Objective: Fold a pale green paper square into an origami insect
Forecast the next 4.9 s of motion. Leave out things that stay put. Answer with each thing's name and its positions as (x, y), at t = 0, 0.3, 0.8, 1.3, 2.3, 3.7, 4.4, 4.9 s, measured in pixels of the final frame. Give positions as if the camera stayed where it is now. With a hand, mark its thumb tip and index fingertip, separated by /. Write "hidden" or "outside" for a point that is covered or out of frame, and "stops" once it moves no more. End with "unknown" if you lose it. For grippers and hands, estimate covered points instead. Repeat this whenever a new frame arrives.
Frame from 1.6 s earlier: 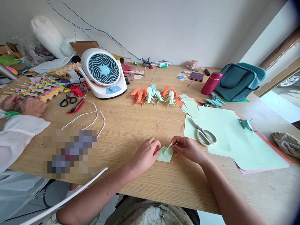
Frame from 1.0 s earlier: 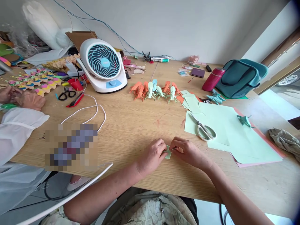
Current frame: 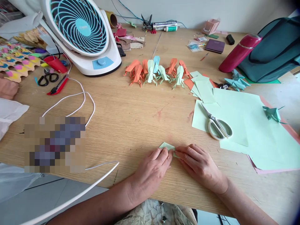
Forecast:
left hand: (168, 164)/(172, 152) (165, 161)/(171, 154) (167, 152)/(169, 155) (167, 151)/(168, 155) (166, 150)/(168, 152) (166, 149)/(167, 151) (159, 164)/(168, 153) (159, 164)/(168, 153)
right hand: (181, 158)/(174, 154) (181, 158)/(175, 157) (181, 154)/(176, 156) (179, 151)/(179, 156) (178, 147)/(180, 150) (180, 158)/(172, 153) (180, 156)/(172, 152) (181, 157)/(173, 155)

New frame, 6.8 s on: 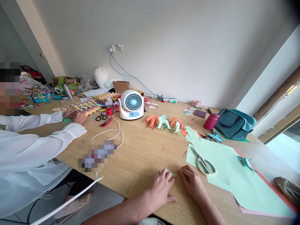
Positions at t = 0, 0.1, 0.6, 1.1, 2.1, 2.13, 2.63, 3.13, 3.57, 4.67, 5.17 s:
pale green folded origami paper: (170, 173) (170, 173) (169, 173) (172, 174) (176, 165) (176, 163) (176, 156) (177, 159) stops
left hand: (179, 203)/(175, 177) (179, 203)/(175, 177) (180, 202)/(175, 176) (173, 187)/(175, 172) (177, 169)/(176, 164) (178, 166)/(177, 161) (180, 159)/(178, 153) (177, 156)/(176, 153) (181, 156)/(177, 153) unknown
right hand: (180, 172)/(177, 173) (180, 171)/(177, 174) (181, 171)/(177, 174) (183, 172)/(179, 172) (185, 167)/(182, 165) (186, 165)/(182, 163) (179, 155)/(176, 155) (180, 155)/(179, 156) (182, 154)/(180, 154) (178, 156)/(177, 157) (177, 157)/(176, 158)

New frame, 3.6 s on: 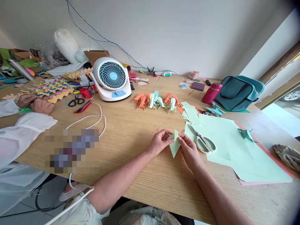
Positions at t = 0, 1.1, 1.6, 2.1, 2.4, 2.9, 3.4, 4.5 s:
right hand: (178, 137)/(176, 137) (174, 139)/(172, 140) (172, 141)/(171, 142) (174, 141)/(172, 142) (173, 141)/(172, 142) (171, 143)/(171, 146) (172, 142)/(170, 147) (176, 140)/(171, 146)

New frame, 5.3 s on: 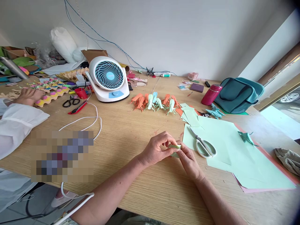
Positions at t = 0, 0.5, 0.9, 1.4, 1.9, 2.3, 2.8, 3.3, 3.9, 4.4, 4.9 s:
left hand: (178, 149)/(176, 146) (178, 151)/(175, 149) (175, 150)/(173, 149) (173, 148)/(174, 147) (176, 147)/(171, 146) (171, 143)/(169, 146) (173, 145)/(170, 147) (172, 144)/(168, 145) (170, 144)/(167, 144) (171, 146)/(169, 145) (177, 150)/(174, 146)
right hand: (175, 148)/(170, 148) (175, 148)/(170, 149) (175, 147)/(169, 149) (176, 145)/(170, 148) (175, 145)/(170, 148) (173, 145)/(168, 148) (174, 145)/(169, 151) (175, 144)/(170, 150) (168, 151)/(165, 152) (169, 150)/(164, 154) (172, 150)/(169, 157)

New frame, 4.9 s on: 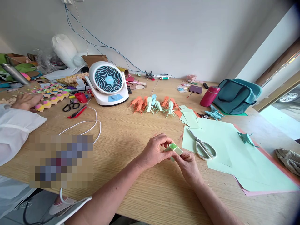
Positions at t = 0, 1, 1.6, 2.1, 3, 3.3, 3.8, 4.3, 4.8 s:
left hand: (177, 153)/(174, 149) (176, 151)/(170, 152) (178, 148)/(168, 152) (178, 149)/(170, 152) (176, 149)/(172, 151) (174, 149)/(169, 152) (175, 146)/(170, 151) stops
right hand: (172, 153)/(169, 160) (170, 153)/(168, 159) (168, 155)/(167, 159) (169, 153)/(166, 157) (170, 152)/(171, 161) (168, 154)/(171, 162) (166, 155)/(164, 160) (172, 150)/(167, 154) (172, 151)/(169, 157)

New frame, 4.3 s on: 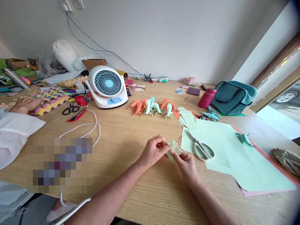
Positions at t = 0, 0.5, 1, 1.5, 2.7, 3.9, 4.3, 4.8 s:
pale green folded origami paper: (173, 151) (172, 151) (171, 149) (170, 149) (170, 147) (168, 154) (169, 160) (169, 160)
left hand: (173, 146)/(167, 149) (173, 145)/(167, 150) (172, 144)/(166, 148) (172, 147)/(165, 150) (172, 147)/(167, 150) (167, 155)/(165, 151) (165, 163)/(167, 162) (164, 161)/(167, 159)
right hand: (171, 151)/(166, 156) (170, 152)/(168, 158) (169, 152)/(165, 155) (167, 153)/(164, 157) (166, 153)/(167, 160) (171, 152)/(170, 147) (174, 161)/(169, 159) (175, 160)/(169, 156)

